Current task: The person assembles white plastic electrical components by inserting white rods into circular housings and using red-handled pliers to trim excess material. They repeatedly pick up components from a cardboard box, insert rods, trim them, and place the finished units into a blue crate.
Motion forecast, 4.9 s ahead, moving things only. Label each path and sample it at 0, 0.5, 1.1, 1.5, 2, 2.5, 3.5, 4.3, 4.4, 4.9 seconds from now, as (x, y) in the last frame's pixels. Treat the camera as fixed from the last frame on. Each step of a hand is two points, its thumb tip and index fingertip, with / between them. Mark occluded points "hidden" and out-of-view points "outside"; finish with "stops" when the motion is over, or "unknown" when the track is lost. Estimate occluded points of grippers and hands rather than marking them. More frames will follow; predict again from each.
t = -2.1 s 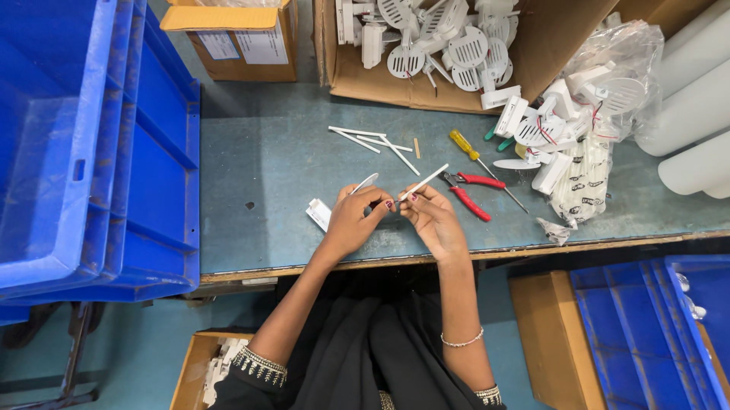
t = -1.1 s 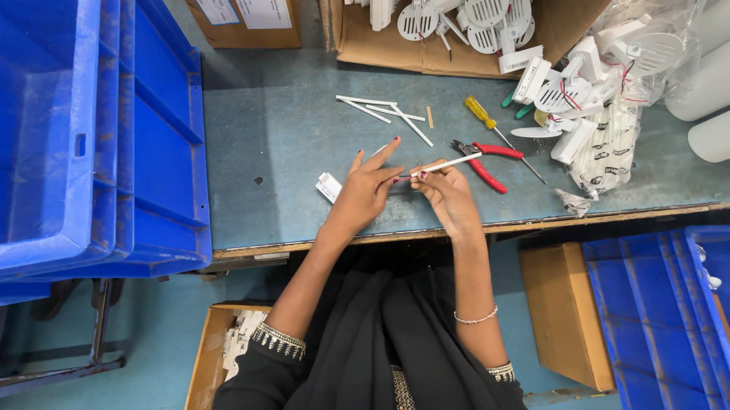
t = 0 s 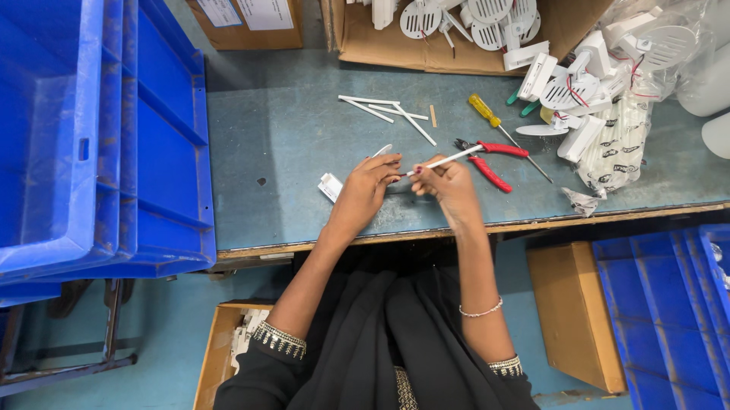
white slotted round housing with base: (347, 179) (336, 181) (363, 180) stops
thin white rod: (445, 161) (436, 163) (408, 149) (400, 149) (401, 154) (392, 154) stops
left hand: (391, 179)/(399, 173) (376, 174)/(393, 167) (363, 161)/(366, 148) (360, 163)/(364, 150) (350, 148)/(352, 130) (343, 145)/(353, 132) (352, 150)/(354, 132) stops
right hand: (419, 169)/(416, 169) (409, 169)/(407, 166) (377, 162)/(380, 170) (385, 157)/(381, 165) (397, 156)/(391, 154) (393, 158)/(385, 158) (379, 162)/(377, 167) (381, 168)/(375, 165) (384, 161)/(379, 164) (380, 163)/(373, 159)

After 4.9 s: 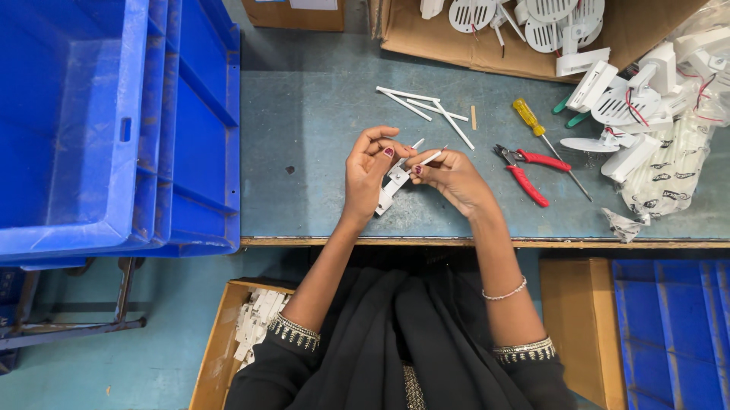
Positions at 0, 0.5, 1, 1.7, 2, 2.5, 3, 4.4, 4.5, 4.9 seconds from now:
white slotted round housing with base: (396, 178) (394, 182) (398, 139) outside stops
thin white rod: (427, 161) (419, 163) (431, 136) (455, 11) outside outside outside hidden hidden hidden
white slotted round housing with base: (631, 101) (631, 101) (631, 101) (631, 101) (631, 101) (669, 93) (569, 65) (375, 174) stops
thin white rod: (454, 125) (454, 125) (454, 125) (454, 125) (454, 125) (454, 125) (454, 125) (499, 163) (495, 160) (482, 153)
left hand: (392, 149)/(396, 131) (399, 157)/(398, 134) (416, 119)/(434, 96) outside (616, 66)/(657, 53) (690, 59)/(701, 59) outside (435, 190)/(435, 184) stops
right hand: (418, 165)/(411, 160) (418, 163)/(412, 165) (436, 145)/(416, 166) (438, 140)/(422, 164) (435, 141)/(420, 165) (422, 168)/(428, 151) (436, 156)/(417, 178) (479, 173)/(485, 167) (477, 171)/(482, 166) (465, 171)/(469, 163)

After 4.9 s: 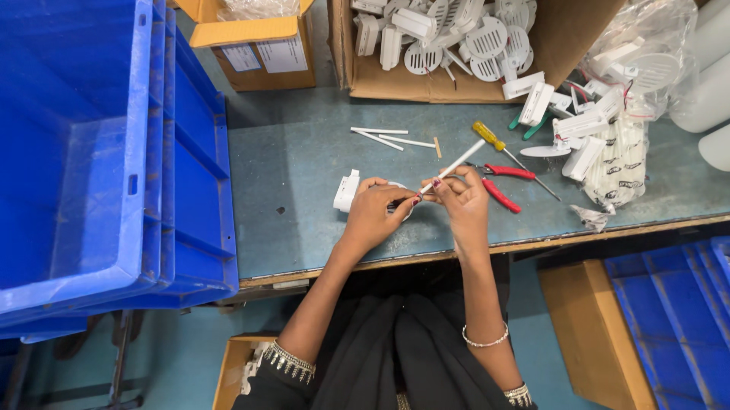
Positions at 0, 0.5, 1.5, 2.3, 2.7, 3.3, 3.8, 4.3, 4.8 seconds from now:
white slotted round housing with base: (363, 196) (368, 200) (370, 205) (358, 206) (363, 203) (365, 204) (370, 195) outside (422, 67)
thin white rod: (453, 166) (443, 172) (404, 190) (383, 198) (383, 196) (382, 202) (378, 189) hidden hidden
left hand: (415, 201)/(414, 200) (410, 202)/(405, 179) (372, 195)/(375, 188) (366, 193)/(365, 187) (362, 193)/(363, 186) (362, 193)/(363, 187) (370, 176)/(370, 171) outside (535, 101)/(559, 96)
right hand: (438, 180)/(441, 173) (427, 187)/(427, 178) (388, 203)/(383, 208) (380, 206)/(375, 194) (373, 203)/(372, 199) (369, 210)/(368, 205) (408, 198)/(402, 202) (462, 182)/(455, 193) (466, 182)/(459, 194)

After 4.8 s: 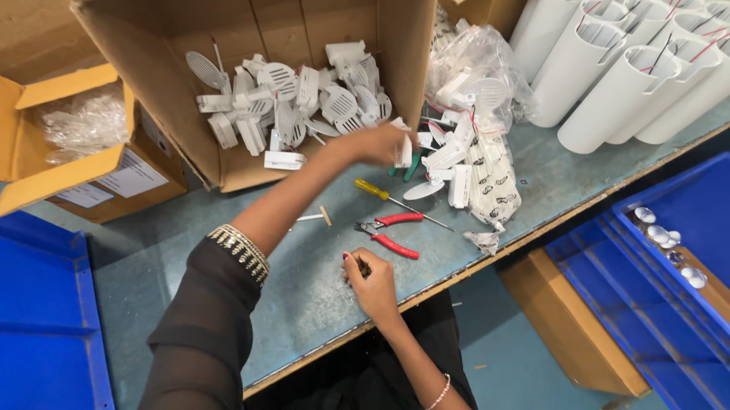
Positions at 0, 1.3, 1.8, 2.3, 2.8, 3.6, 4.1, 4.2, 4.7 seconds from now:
white slotted round housing with base: (446, 188) (247, 315) (252, 281) (251, 281) (253, 278) (262, 291) (264, 289) (262, 291) (249, 290)
thin white rod: (310, 218) (293, 212) (362, 223) (350, 234) (347, 241) (339, 239) (336, 241) (332, 245) (308, 260)
left hand: (392, 148)/(410, 138) (249, 300)/(244, 299) (286, 285)/(285, 280) (287, 285)/(284, 281) (286, 284)/(286, 278) (268, 299)/(269, 275) (273, 303)/(256, 283) (272, 307)/(252, 289) (257, 311)/(235, 297)
right hand: (345, 256)/(345, 269) (306, 221)/(308, 218) (326, 265)/(325, 254) (308, 264)/(314, 258) (304, 272)/(301, 262) (303, 268)/(298, 264) (297, 272)/(293, 270) (290, 279)/(286, 275) (262, 300)/(258, 298)

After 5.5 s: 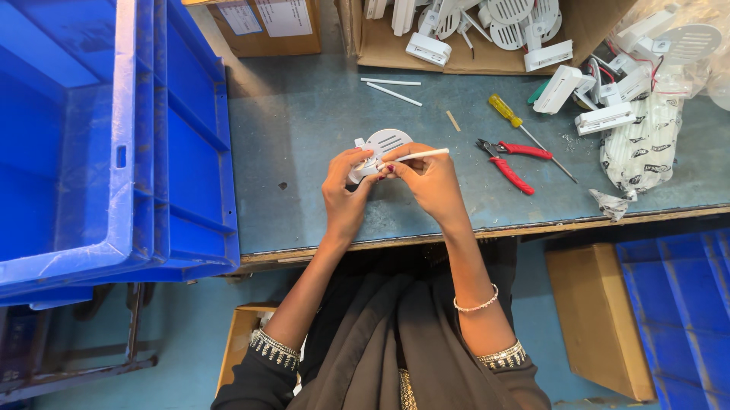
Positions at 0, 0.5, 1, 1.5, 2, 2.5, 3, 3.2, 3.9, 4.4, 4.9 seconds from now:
thin white rod: (415, 156) (413, 150) (404, 147) (399, 153) (396, 156) (392, 150) (383, 160) (384, 161) (396, 155) (400, 153) (403, 173)
left hand: (379, 176)/(369, 154) (376, 177)/(367, 156) (378, 178)/(367, 159) (375, 179)/(365, 161) (375, 180)/(365, 161) (375, 178)/(365, 160) (376, 177)/(365, 158) (375, 176)/(364, 157) (379, 176)/(367, 158) (389, 178)/(368, 146) (368, 163)/(370, 163)
right hand: (393, 163)/(387, 158) (384, 159)/(385, 160) (379, 161)/(380, 160) (381, 159)/(383, 164) (384, 161)/(379, 159) (381, 155)/(383, 159) (383, 166)/(379, 162) (384, 172)/(376, 162) (381, 163)/(386, 159) (393, 162)/(388, 157) (389, 183)/(385, 175)

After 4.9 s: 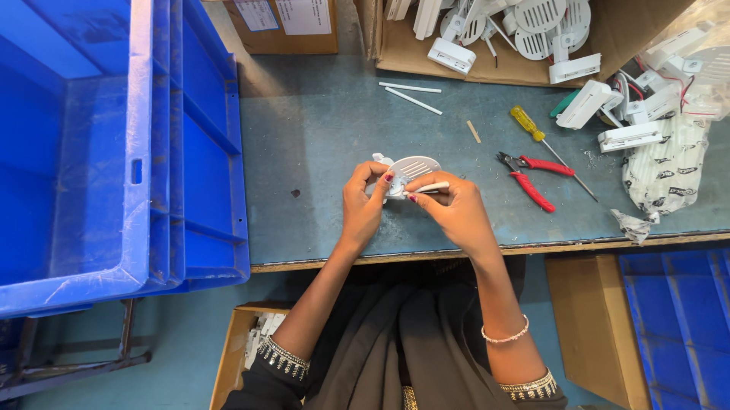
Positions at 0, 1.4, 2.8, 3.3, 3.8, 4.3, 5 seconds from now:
white slotted round housing with base: (403, 177) (406, 178) (409, 181) (409, 181) (410, 179) (409, 181) (414, 191)
left hand: (390, 175)/(392, 174) (392, 175)/(393, 175) (396, 178)/(396, 177) (396, 178)/(397, 177) (396, 178)/(396, 177) (397, 178)/(396, 178) (410, 190)/(411, 178)

